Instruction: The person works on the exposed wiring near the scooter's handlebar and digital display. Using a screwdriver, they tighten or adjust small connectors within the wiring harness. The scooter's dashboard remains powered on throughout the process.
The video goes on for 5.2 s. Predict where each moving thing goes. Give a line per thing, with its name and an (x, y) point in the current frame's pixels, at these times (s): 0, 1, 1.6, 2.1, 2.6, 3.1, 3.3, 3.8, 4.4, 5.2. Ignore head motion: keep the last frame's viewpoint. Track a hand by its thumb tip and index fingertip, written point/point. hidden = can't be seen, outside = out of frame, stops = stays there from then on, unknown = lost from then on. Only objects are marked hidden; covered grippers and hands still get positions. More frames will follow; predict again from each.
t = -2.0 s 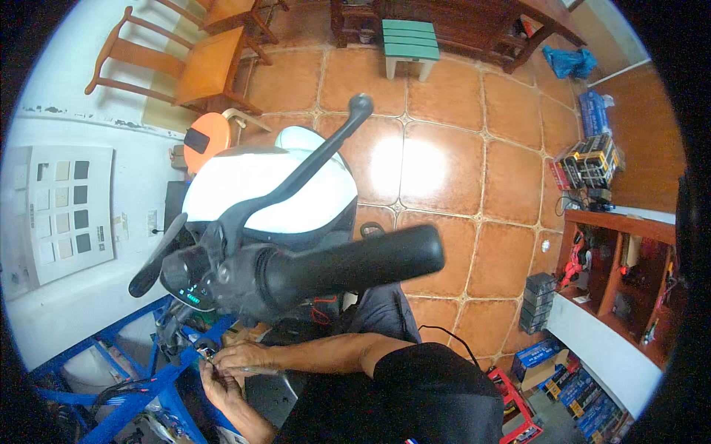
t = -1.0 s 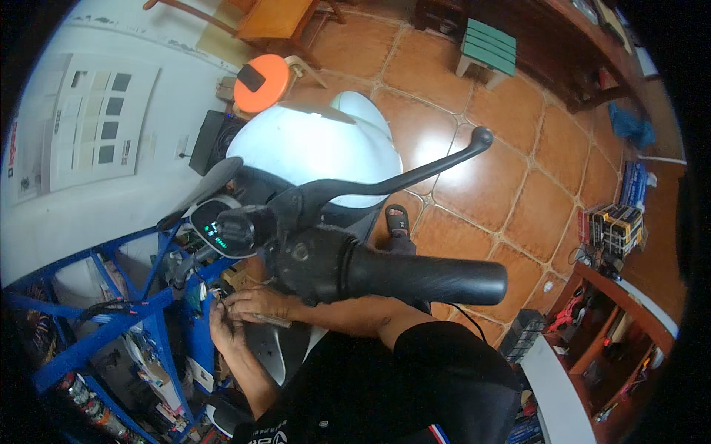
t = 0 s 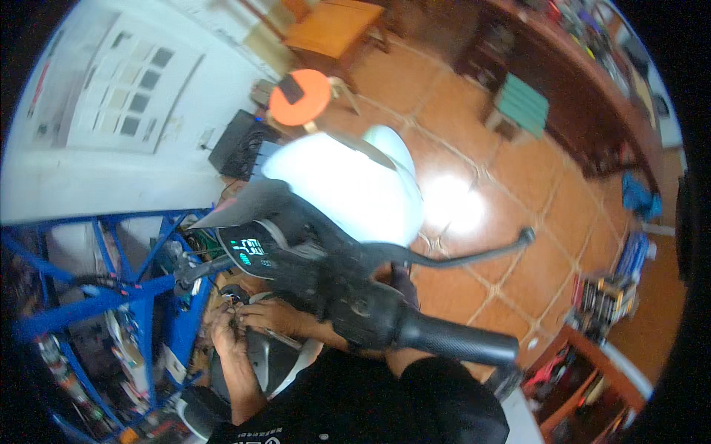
clear-handled screwdriver: (273, 335) (295, 350) (273, 334) (270, 331) (268, 332) (271, 345) (275, 346) (270, 346) (273, 343) (278, 339)
small handlebar switch: (231, 305) hidden (249, 309) (239, 309) (238, 309) (236, 318) (240, 318) hidden hidden (230, 310)
left hand: (227, 314)/(228, 304) (257, 325)/(251, 316) (246, 316)/(245, 309) (237, 316)/(236, 308) (236, 315)/(235, 307) (231, 322)/(233, 316) (235, 322)/(235, 316) (221, 322)/(222, 313) (207, 328)/(208, 321) (228, 316)/(227, 308)
right hand: (253, 329)/(243, 323) (285, 344)/(269, 334) (259, 321)/(264, 323) (259, 323)/(255, 323) (257, 322)/(251, 323) (256, 334)/(243, 329) (259, 335)/(245, 329) (244, 328)/(236, 321) (245, 321)/(233, 313) (251, 329)/(240, 322)

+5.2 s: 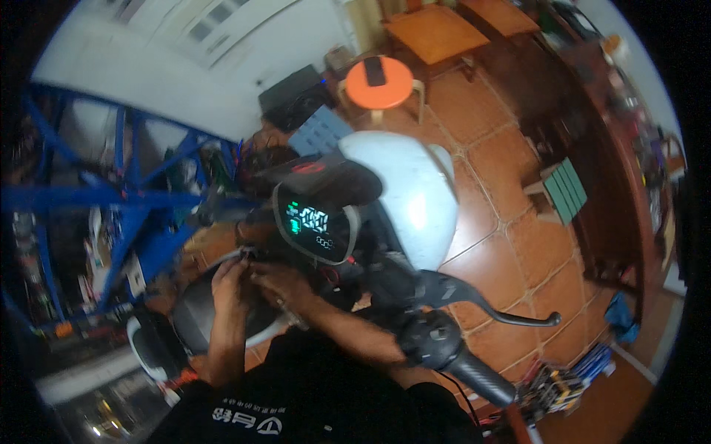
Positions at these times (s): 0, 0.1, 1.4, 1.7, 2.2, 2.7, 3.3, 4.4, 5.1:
left hand: (241, 262)/(242, 254) (252, 255)/(256, 249) (253, 267)/(254, 260) (248, 267)/(249, 260) stops
right hand: (260, 285)/(250, 273) (276, 280)/(269, 267) (268, 282)/(265, 276) (266, 283)/(262, 278) (263, 283)/(258, 278) (262, 283)/(257, 278) (262, 284)/(259, 280) (261, 285)/(257, 281) (264, 287)/(263, 283)

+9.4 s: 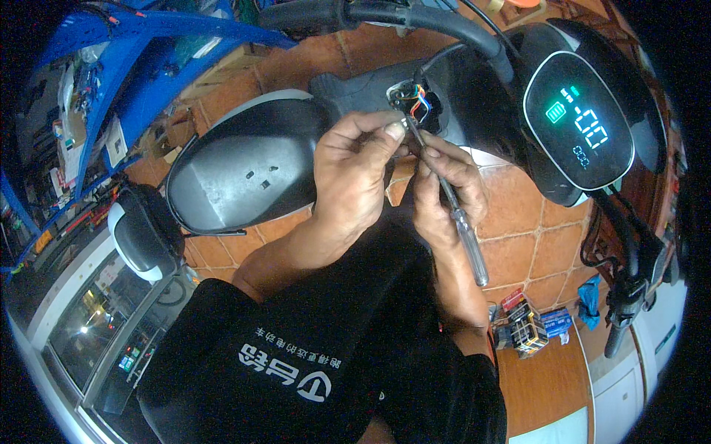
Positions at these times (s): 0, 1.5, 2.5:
clear-handled screwdriver: (454, 206) (477, 214) (326, 155)
small handlebar switch: (404, 122) (277, 180) (270, 198)
left hand: (392, 130)/(397, 115) (285, 172)/(283, 169) (275, 195)/(262, 187)
right hand: (421, 162)/(428, 156) (437, 196)/(438, 192) (311, 166)/(310, 163)

